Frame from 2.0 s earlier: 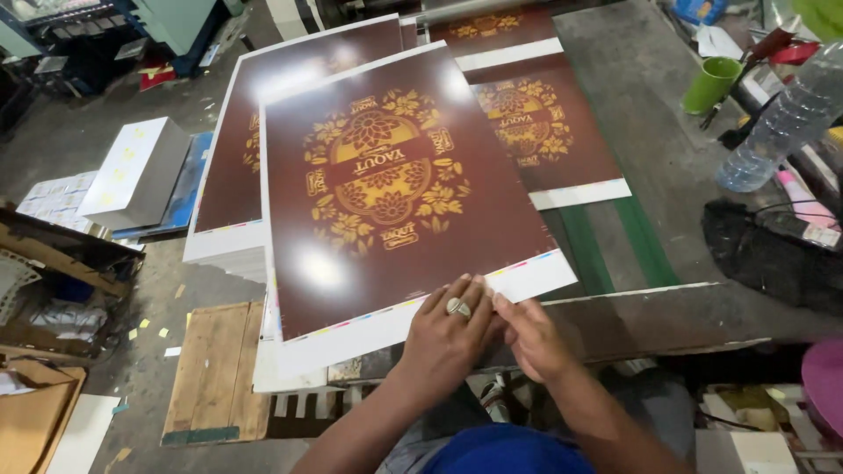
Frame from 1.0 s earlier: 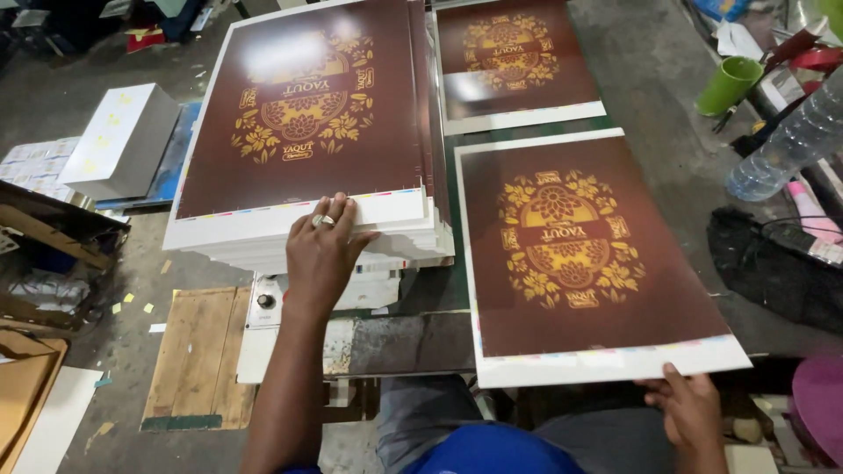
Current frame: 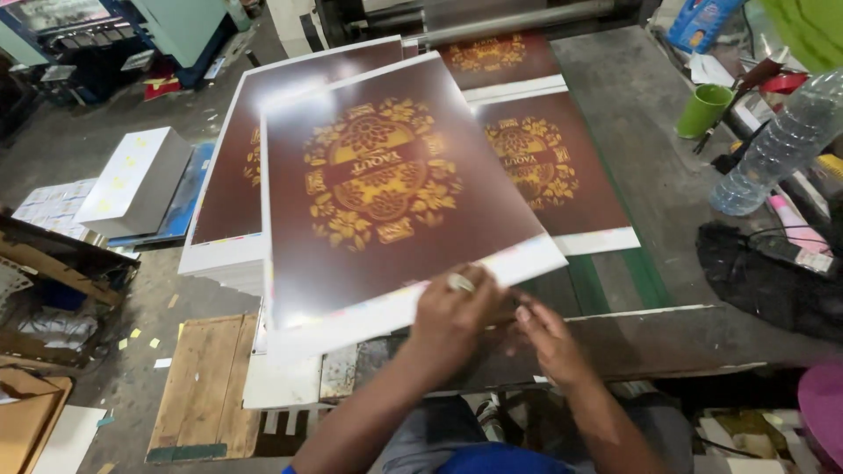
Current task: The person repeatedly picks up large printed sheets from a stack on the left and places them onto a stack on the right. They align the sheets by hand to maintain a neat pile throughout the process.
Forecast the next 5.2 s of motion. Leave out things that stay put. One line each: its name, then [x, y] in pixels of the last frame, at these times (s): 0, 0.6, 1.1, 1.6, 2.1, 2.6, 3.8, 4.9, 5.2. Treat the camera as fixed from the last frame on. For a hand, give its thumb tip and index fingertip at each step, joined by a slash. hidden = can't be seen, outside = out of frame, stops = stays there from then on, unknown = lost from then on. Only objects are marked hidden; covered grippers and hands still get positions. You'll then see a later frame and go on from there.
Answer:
maroon and gold printed sheet: [385, 182] [517, 231] [567, 267] [544, 223] [543, 180] [543, 180] [543, 180] hidden hidden
maroon and gold printed sheet: [245, 151] [245, 151] [245, 151] [319, 135] [402, 192] [510, 218] [545, 228] [538, 107] [538, 107]
maroon and gold printed sheet: hidden hidden hidden hidden [256, 153] [256, 153] [329, 148] [552, 255] [588, 281]
left hand: [499, 290]/[490, 280] [375, 243]/[363, 218] [378, 247]/[355, 217] [344, 217]/[342, 217] [511, 318]/[495, 301] [396, 269]/[379, 243] [357, 224]/[352, 230] [389, 259]/[374, 229] [383, 249]/[361, 219]
right hand: [523, 314]/[511, 296] [657, 360]/[650, 354] [682, 395]/[677, 389] [638, 321]/[631, 315] [544, 338]/[529, 315] [642, 357]/[641, 347] [643, 341]/[642, 326] [686, 397]/[688, 387] [713, 439]/[715, 430]

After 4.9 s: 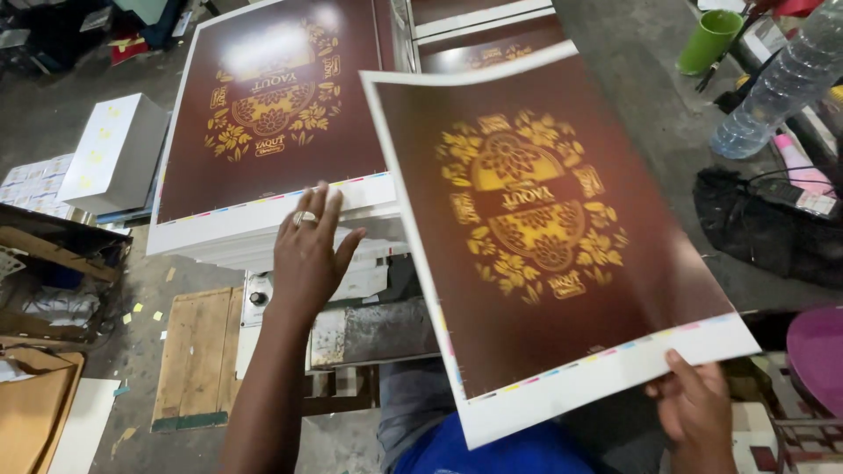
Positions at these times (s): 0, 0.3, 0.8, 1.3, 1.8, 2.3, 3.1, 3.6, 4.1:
maroon and gold printed sheet: [529, 217] [571, 242] [537, 227] [518, 180] [439, 9] stops
maroon and gold printed sheet: [274, 99] [274, 99] [266, 86] [261, 94] [323, 151] [447, 185] [541, 223] [521, 184] [436, 5]
maroon and gold printed sheet: hidden hidden hidden hidden [186, 121] [186, 121] [267, 94] [269, 109] [298, 164]
left hand: [362, 230]/[343, 198] [357, 220]/[330, 189] [319, 194]/[318, 200] [319, 200]/[321, 192] [462, 287]/[457, 268] [405, 289]/[394, 257] [335, 222]/[325, 204] [331, 225]/[324, 211] [454, 274]/[443, 264]
right hand: [673, 351]/[675, 341] [698, 388]/[700, 379] [650, 348]/[654, 336] [617, 264]/[614, 259] [522, 293]/[513, 269] [604, 316]/[600, 304] [666, 343]/[666, 332] [631, 273]/[633, 265] [537, 285]/[530, 264]

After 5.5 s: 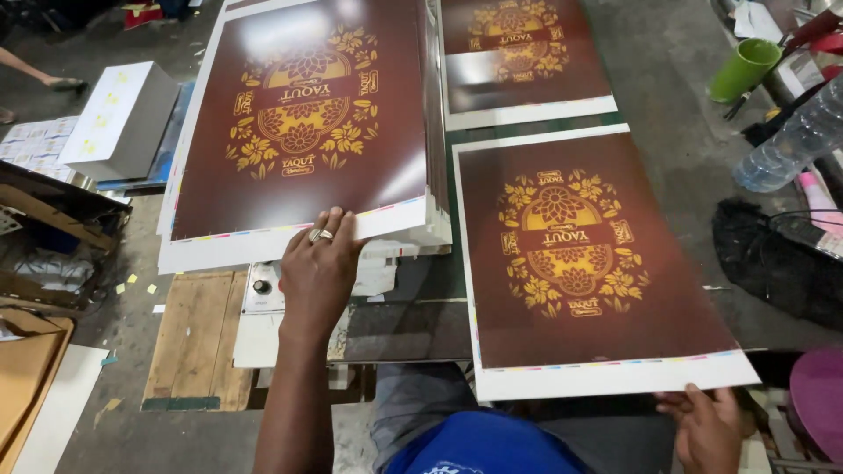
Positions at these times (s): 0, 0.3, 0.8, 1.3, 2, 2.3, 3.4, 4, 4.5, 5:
maroon and gold printed sheet: [573, 250] [549, 217] [522, 58] [522, 58] [522, 58] [522, 58] [522, 58] hidden hidden hidden
maroon and gold printed sheet: [306, 112] [300, 109] [294, 139] [420, 183] [584, 246] [568, 249] [516, 48] stops
maroon and gold printed sheet: hidden hidden hidden [240, 129] [309, 116] [307, 122] [403, 184] [557, 225] [573, 254] [547, 201]
maroon and gold printed sheet: hidden hidden hidden hidden hidden hidden [297, 92] [297, 92] [297, 92] [302, 112]
left hand: [359, 235]/[346, 213] [363, 240]/[348, 220] [353, 236]/[347, 227] [530, 350]/[513, 305] [361, 254]/[345, 216] [341, 238]/[336, 225] [533, 353]/[519, 308] [386, 253]/[331, 200] [364, 234]/[331, 195] [338, 226]/[332, 207]
right hand: [689, 384]/[692, 367] [653, 328]/[656, 315] [625, 312]/[631, 298] [563, 303]/[553, 289] [700, 383]/[701, 379] [676, 373]/[679, 363] [546, 300]/[535, 282] [686, 366]/[689, 359] [675, 381]/[680, 370] [631, 305]/[630, 296]

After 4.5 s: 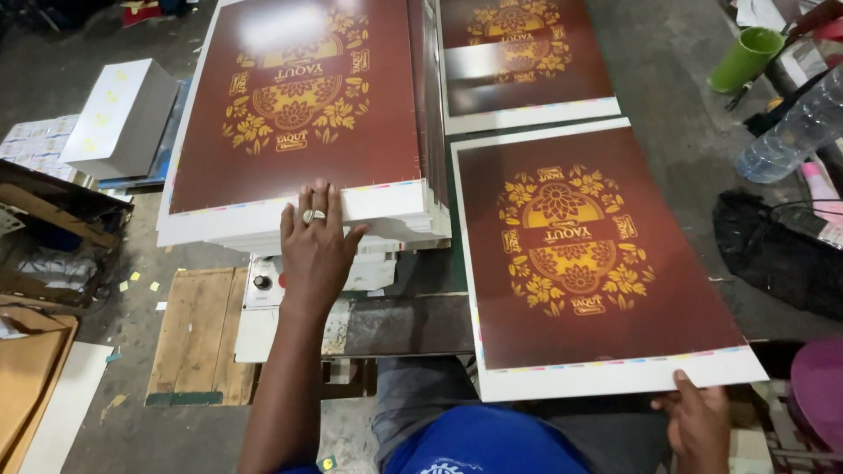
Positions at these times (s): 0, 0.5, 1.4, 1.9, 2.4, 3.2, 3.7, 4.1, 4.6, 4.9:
maroon and gold printed sheet: [574, 246] [548, 192] [520, 51] [520, 51] [520, 51] [520, 51] hidden hidden hidden hidden
maroon and gold printed sheet: [298, 86] [301, 104] [471, 183] [578, 231] [561, 237] [517, 44] stops
maroon and gold printed sheet: hidden hidden [274, 92] [274, 92] [317, 121] [364, 151] [478, 182] [563, 230] [571, 246] [553, 216]
maroon and gold printed sheet: hidden hidden hidden hidden hidden [286, 81] [286, 81] [286, 81] [306, 101] [318, 116]
left hand: [365, 227]/[332, 188] [339, 218]/[333, 200] [404, 266]/[391, 247] [362, 227]/[335, 193] [359, 237]/[356, 226] [474, 285]/[463, 265] [392, 257]/[378, 237] [386, 243]/[338, 188] [342, 220]/[336, 213] [370, 246]/[368, 230]
right hand: [677, 373]/[682, 362] [633, 297]/[633, 288] [622, 314]/[623, 296] [693, 371]/[697, 358] [661, 364]/[666, 352] [556, 298]/[547, 273] [628, 316]/[629, 300] [683, 369]/[684, 360] [665, 374]/[669, 363] [637, 330]/[640, 320]

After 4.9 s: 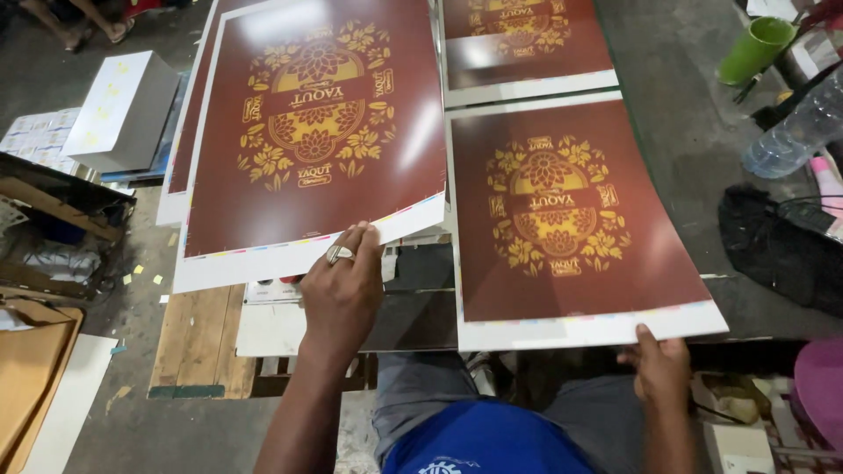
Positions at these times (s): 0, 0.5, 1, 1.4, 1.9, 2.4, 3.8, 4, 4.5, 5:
maroon and gold printed sheet: [556, 213] [516, 40] [516, 40] [516, 40] [516, 40] [516, 40] hidden hidden hidden hidden
maroon and gold printed sheet: [319, 112] [332, 137] [435, 173] [542, 211] [574, 243] [554, 202] [524, 52] stops
maroon and gold printed sheet: hidden [258, 89] [258, 89] [258, 89] [303, 86] [317, 123] [572, 224] [584, 245] [559, 222] [521, 59]
maroon and gold printed sheet: hidden hidden hidden hidden hidden hidden [297, 79] [297, 79] [322, 114] [335, 147]
left hand: [372, 243]/[370, 227] [424, 274]/[421, 263] [478, 324]/[468, 277] [371, 215]/[329, 173] [331, 189]/[325, 186] [380, 247]/[371, 228] [385, 228]/[347, 184] [356, 211]/[350, 194] [386, 252]/[376, 232] [434, 290]/[428, 275]
right hand: [640, 327]/[643, 317] [611, 303]/[613, 286] [596, 300]/[591, 284] [676, 350]/[678, 337] [682, 370]/[684, 361] [653, 304]/[657, 293] [688, 362]/[690, 359] [689, 371]/[694, 362] [650, 343]/[654, 331] [617, 320]/[615, 302]

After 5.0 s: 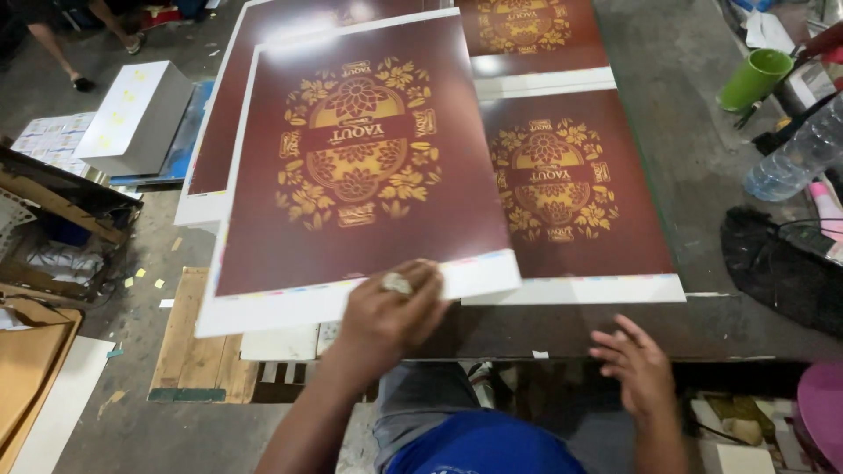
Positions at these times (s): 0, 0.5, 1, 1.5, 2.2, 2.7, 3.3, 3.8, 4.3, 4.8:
maroon and gold printed sheet: [358, 150] [444, 196] [568, 239] [583, 255] [545, 69] stops
maroon and gold printed sheet: [224, 105] [224, 105] [224, 105] [335, 103] [342, 128] [429, 163] [562, 234] [578, 260] [563, 215] [568, 164]
maroon and gold printed sheet: hidden hidden hidden hidden hidden [264, 94] [264, 94] [331, 100] [348, 131] [395, 159]
left hand: [445, 294]/[439, 280] [488, 326]/[468, 280] [402, 245]/[360, 192] [360, 212]/[356, 204] [390, 261]/[388, 245] [537, 348]/[531, 314] [384, 222]/[344, 178] [350, 198]/[346, 188] [385, 250]/[382, 232] [500, 311]/[484, 290]
right hand: [622, 336]/[620, 319] [595, 317]/[595, 297] [690, 378]/[695, 370] [684, 395]/[690, 387] [656, 329]/[666, 318] [561, 313]/[548, 297] [682, 380]/[683, 368] [679, 396]/[679, 386] [650, 329]/[650, 318] [570, 325]/[563, 303]

